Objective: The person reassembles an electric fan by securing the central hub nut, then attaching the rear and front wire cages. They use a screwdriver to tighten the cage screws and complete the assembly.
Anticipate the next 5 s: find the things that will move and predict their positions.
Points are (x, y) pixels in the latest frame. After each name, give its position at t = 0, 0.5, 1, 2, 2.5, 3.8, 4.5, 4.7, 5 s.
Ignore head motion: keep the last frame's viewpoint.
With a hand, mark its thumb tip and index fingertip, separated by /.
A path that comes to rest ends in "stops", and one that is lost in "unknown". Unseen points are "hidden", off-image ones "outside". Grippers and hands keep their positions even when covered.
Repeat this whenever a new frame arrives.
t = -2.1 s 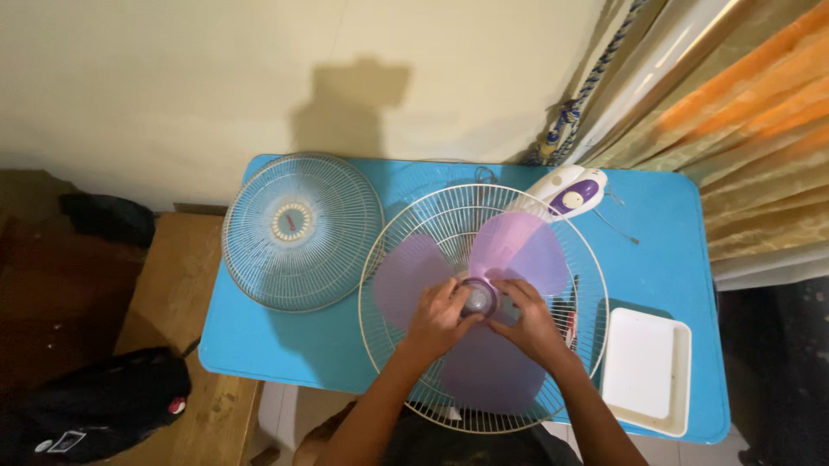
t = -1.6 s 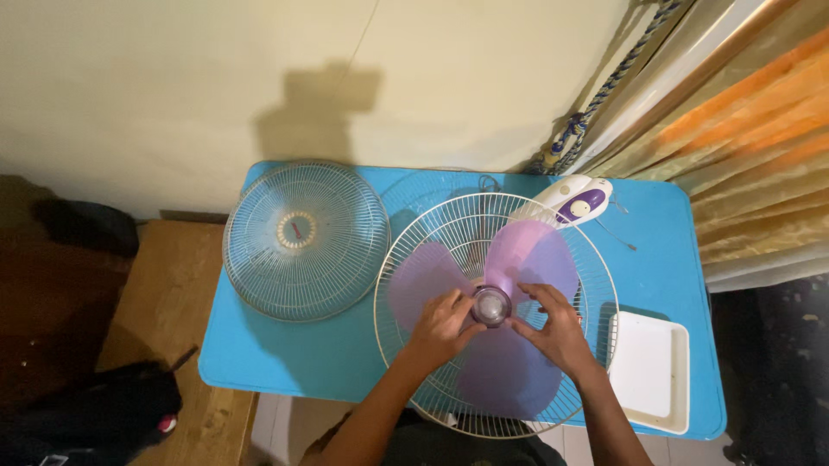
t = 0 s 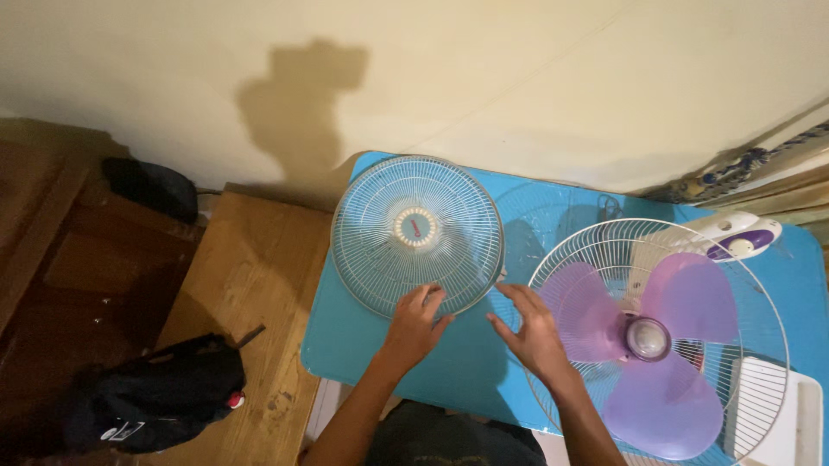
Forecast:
thin white fan guard ring: (417, 238) (417, 238) (418, 237) (421, 236) (421, 237) (421, 219) (429, 221) (440, 225) (463, 229)
left hand: (451, 318)/(444, 292) (421, 334)/(424, 314) (407, 338)/(418, 321) (406, 334)/(415, 323) (412, 326)/(419, 318) (417, 299)/(427, 284) (431, 310)/(441, 300) (441, 325)/(448, 313) (457, 346)/(464, 332)
right hand: (489, 317)/(496, 285) (449, 325)/(449, 305) (439, 335)/(435, 320) (437, 334)/(433, 322) (437, 322)/(437, 319) (451, 291)/(446, 284) (472, 294)/(480, 279) (515, 278)/(534, 260) (578, 272)/(632, 254)

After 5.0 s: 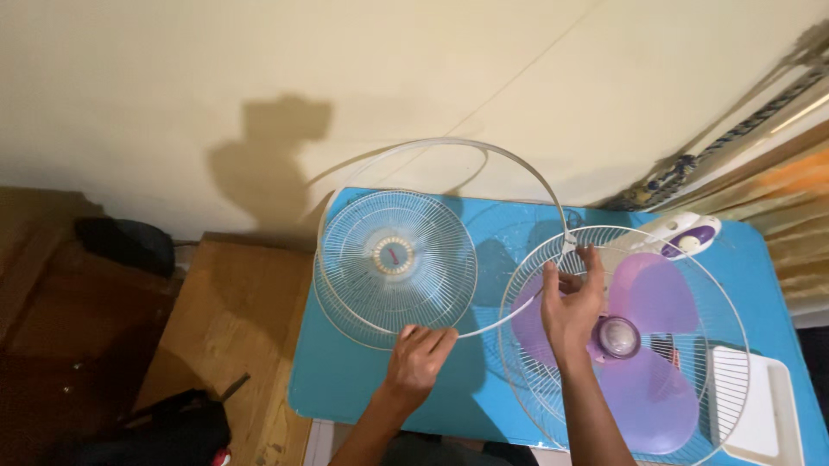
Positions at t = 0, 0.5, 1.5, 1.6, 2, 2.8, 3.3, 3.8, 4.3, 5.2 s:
thin white fan guard ring: (442, 238) (494, 243) (593, 272) (596, 278) (618, 307) (626, 344) (599, 353) (583, 361) stops
left hand: (445, 346)/(450, 332) (486, 369)/(495, 355) (568, 414)/(573, 387) (576, 415)/(576, 379) (579, 312)/(582, 289) (511, 265)/(513, 245) (497, 283)/(497, 259) (475, 294)/(483, 269) (475, 292)/(485, 268) (481, 287)/(490, 267)
right hand: (549, 264)/(595, 243) (621, 278)/(645, 265) (754, 326)/(749, 315) (760, 333)/(756, 324) (798, 364)/(789, 353) (769, 368)/(762, 356) (717, 385)/(739, 371) (711, 404)/(721, 380) (715, 406)/(724, 384) (718, 403)/(725, 392)

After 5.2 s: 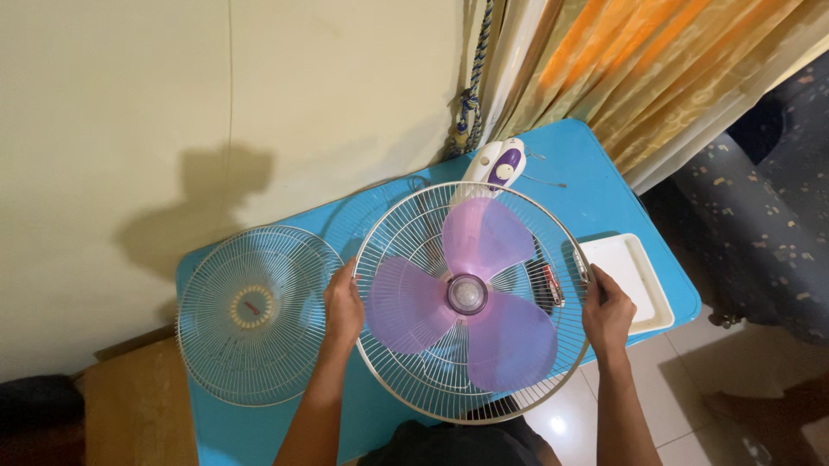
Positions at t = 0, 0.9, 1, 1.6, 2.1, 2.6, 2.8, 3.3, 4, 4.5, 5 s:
thin white fan guard ring: (471, 302) (468, 295) (468, 295) (470, 295) (475, 291) (471, 286) (471, 284) (470, 286) (467, 275) stops
left hand: (353, 280)/(354, 257) (353, 280)/(350, 259) (353, 282)/(349, 260) (355, 289)/(346, 269) (365, 313)/(361, 296) (385, 354)/(365, 333) (393, 361)/(370, 338) (413, 380)/(391, 359) (435, 387)/(416, 370) (441, 389)/(431, 373) (440, 387)/(433, 373)
right hand: (593, 280)/(596, 267) (586, 282)/(589, 266) (584, 284)/(587, 268) (585, 296)/(601, 277) (584, 314)/(584, 301) (559, 345)/(574, 325) (553, 355)/(571, 332) (539, 372)/(558, 348) (486, 389)/(495, 371) (477, 393)/(493, 375) (479, 394)/(491, 375)

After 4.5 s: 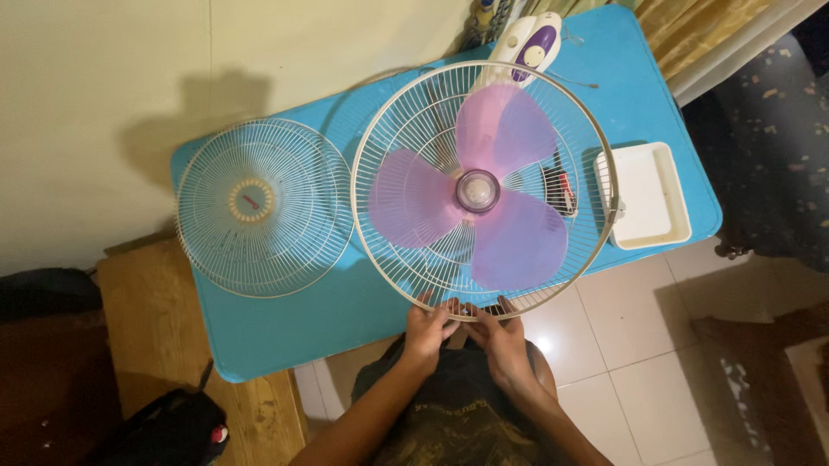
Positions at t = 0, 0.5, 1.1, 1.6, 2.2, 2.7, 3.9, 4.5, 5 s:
thin white fan guard ring: (483, 190) (486, 187) (488, 186) (475, 197) (474, 211) (475, 219) (496, 217) (487, 222) (490, 225)
left hand: (445, 307)/(436, 291) (445, 305)/(438, 291) (442, 297)/(437, 286) (405, 292)/(393, 276) (377, 271)/(363, 255) (362, 238)/(356, 220) (366, 204)/(367, 192) (370, 166)/(374, 150) (406, 133)/(406, 128)
right hand: (483, 311)/(499, 296) (485, 313)/(497, 296) (497, 308)/(510, 295) (549, 291)/(562, 276) (577, 261)/(584, 247) (596, 234)/(615, 221) (617, 204)/(610, 198) (604, 174)/(601, 164) (588, 143)/(583, 132)

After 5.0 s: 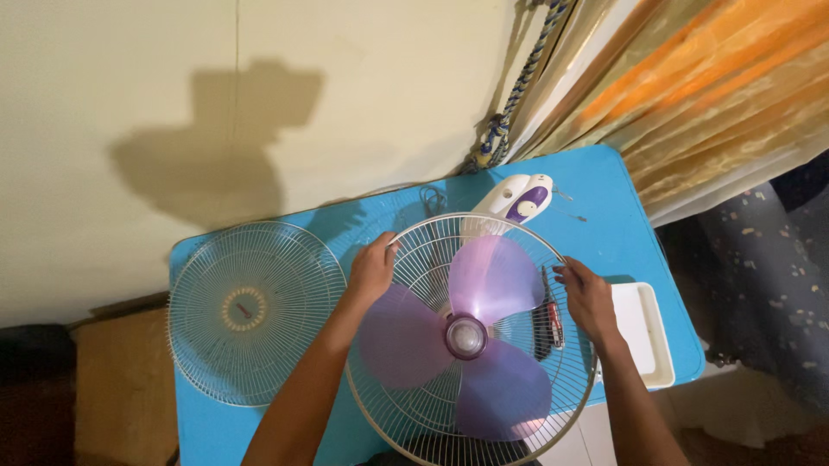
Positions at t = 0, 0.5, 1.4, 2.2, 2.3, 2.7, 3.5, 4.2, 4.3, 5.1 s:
thin white fan guard ring: (471, 340) (471, 338) (472, 326) (485, 331) (487, 334) (488, 337) (476, 333) (469, 336) stops
screwdriver with red and white striped handle: (553, 317) (553, 317) (553, 317) (553, 317) (573, 338) (562, 332) (589, 361) (622, 446) (629, 454) (633, 449)
left hand: (396, 246)/(398, 239) (466, 218)/(481, 207) (545, 235)/(549, 236) (586, 309)/(610, 292) (588, 325)/(618, 309) (571, 357)/(616, 343) (566, 361)/(608, 360) (566, 351)/(584, 354) stops
right hand: (566, 269)/(562, 257) (557, 253)/(551, 242) (584, 279)/(575, 273) (561, 339)/(569, 331) (555, 334)/(563, 327) (541, 332)/(550, 331) (561, 374)/(568, 366) outside/(594, 444) (594, 461)/(598, 450) (597, 450)/(600, 441)

